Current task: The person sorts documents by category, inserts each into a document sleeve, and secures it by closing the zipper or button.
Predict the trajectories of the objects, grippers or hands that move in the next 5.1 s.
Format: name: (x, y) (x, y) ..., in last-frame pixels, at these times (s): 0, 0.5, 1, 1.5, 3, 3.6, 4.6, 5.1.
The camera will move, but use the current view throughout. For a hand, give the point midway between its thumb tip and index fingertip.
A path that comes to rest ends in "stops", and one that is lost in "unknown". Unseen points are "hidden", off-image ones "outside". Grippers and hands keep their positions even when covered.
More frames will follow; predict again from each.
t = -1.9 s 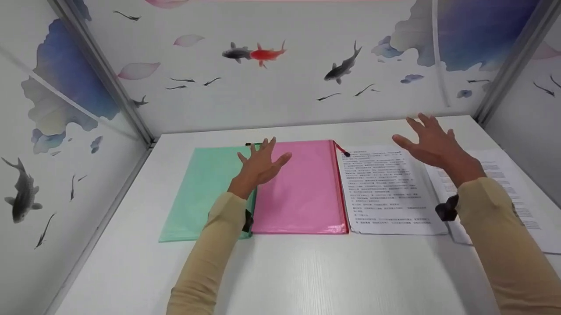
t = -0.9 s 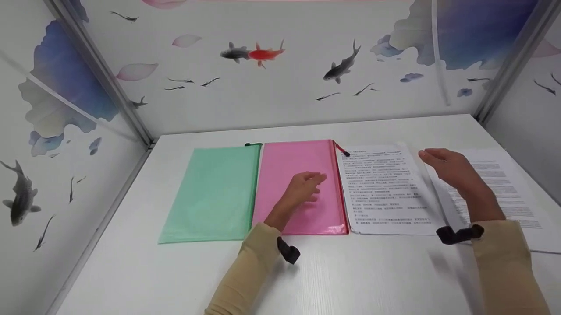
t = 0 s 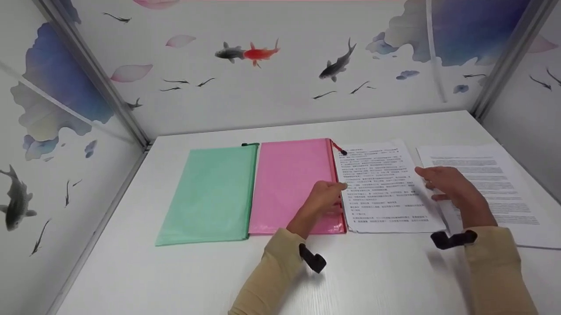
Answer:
papers with Chinese text: (384, 186) (385, 187) (388, 185) (392, 171) (401, 163) (401, 163) (401, 163) (400, 159)
left hand: (351, 187) (351, 187) (351, 190) (353, 190) (333, 173) (337, 182) (335, 188) (328, 184)
right hand: (423, 171) (422, 178) (424, 182) (428, 169) (436, 162) (436, 161) (436, 161) (435, 156)

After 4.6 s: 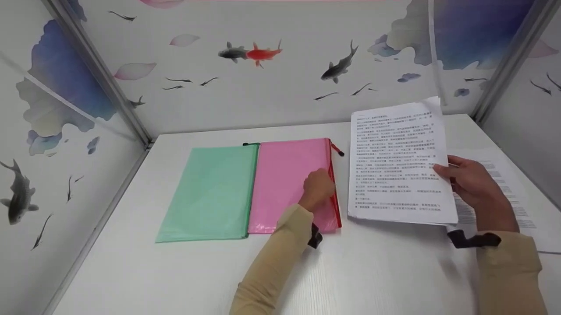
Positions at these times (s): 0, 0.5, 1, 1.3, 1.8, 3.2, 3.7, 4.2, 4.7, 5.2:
pink zippered document sleeve: (295, 186) (294, 184) (296, 178) stops
papers with Chinese text: (399, 163) (397, 159) (394, 159) (389, 160) (380, 163) (365, 166) (355, 166) (349, 166) (346, 167) (342, 167)
left hand: (333, 186) (326, 182) (329, 170) (327, 166) stops
right hand: (434, 162) (433, 157) (430, 156) (424, 156) (413, 158) (400, 156) (392, 156) (384, 158) (374, 159) (361, 159)

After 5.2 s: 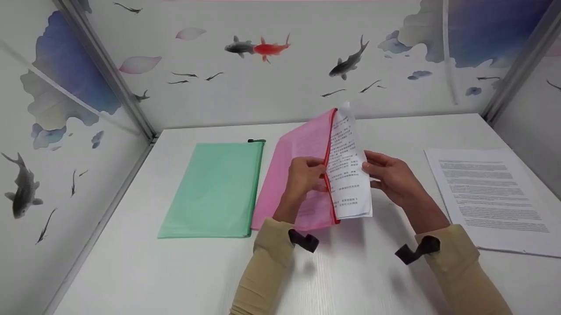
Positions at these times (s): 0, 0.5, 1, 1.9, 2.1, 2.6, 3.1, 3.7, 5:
pink zippered document sleeve: (298, 174) (299, 173) (299, 172) (300, 173) (300, 173) (302, 173) (303, 174) (306, 175) (310, 181)
papers with Chinese text: (345, 166) (340, 167) (337, 166) (333, 170) (333, 170) (335, 169) (335, 168) (338, 170) (310, 181)
left hand: (330, 165) (331, 163) (329, 162) (330, 163) (331, 163) (331, 162) (333, 162) (336, 164) (348, 191)
right hand: (365, 158) (352, 159) (350, 160) (337, 166) (337, 167) (347, 153) (351, 129) (346, 110) (349, 122)

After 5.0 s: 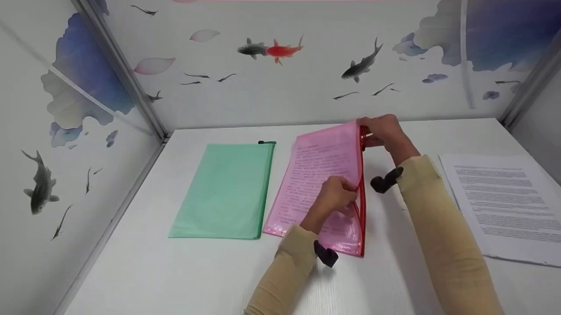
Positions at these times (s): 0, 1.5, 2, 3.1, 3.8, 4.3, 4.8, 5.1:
pink zippered document sleeve: (321, 185) (320, 186) (320, 185) (319, 185) (326, 180) (328, 177) (331, 175) (335, 174)
papers with Chinese text: (321, 185) (317, 185) (318, 185) (318, 185) (324, 180) (328, 177) (331, 175) (335, 174)
left hand: (360, 195) (360, 150) (365, 154) (367, 161) (370, 176) (367, 187) (369, 204) (368, 214)
right hand: (362, 125) (364, 130) (366, 129) (364, 125) (372, 118) (374, 114) (377, 112) (382, 111)

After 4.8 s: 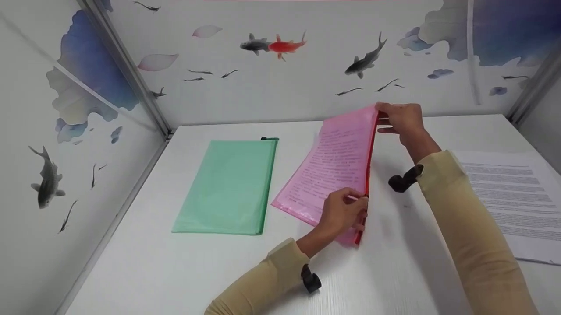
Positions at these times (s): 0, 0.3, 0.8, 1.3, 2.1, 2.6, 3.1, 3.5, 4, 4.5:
pink zippered document sleeve: (333, 171) (337, 170) (344, 168) (351, 170) (359, 175) (361, 180) (368, 185) (369, 189) (365, 194) (365, 194)
papers with Chinese text: (333, 171) (337, 170) (344, 168) (351, 170) (359, 175) (361, 180) (368, 185) (369, 189) (364, 194) (364, 194)
left hand: (371, 201) (370, 211) (366, 230) (362, 245) (352, 270) (355, 250) (342, 240) (323, 215) (287, 178) (268, 170)
right hand: (380, 108) (386, 106) (397, 106) (410, 109) (424, 117) (417, 137) (422, 137) (420, 138) (430, 139) (456, 151)

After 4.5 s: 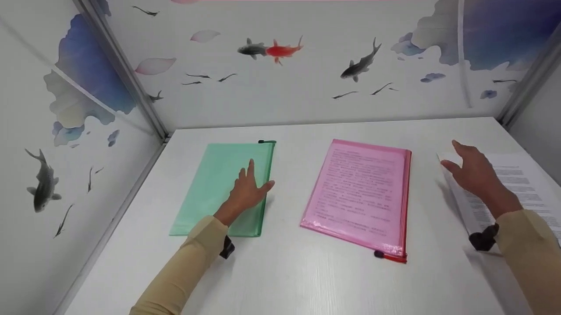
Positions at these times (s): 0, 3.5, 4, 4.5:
papers with dense English text: (517, 192) (490, 185) (466, 169) (438, 151)
left hand: (266, 172) (260, 167) (258, 162) (257, 161)
right hand: (450, 152) (531, 181) unknown

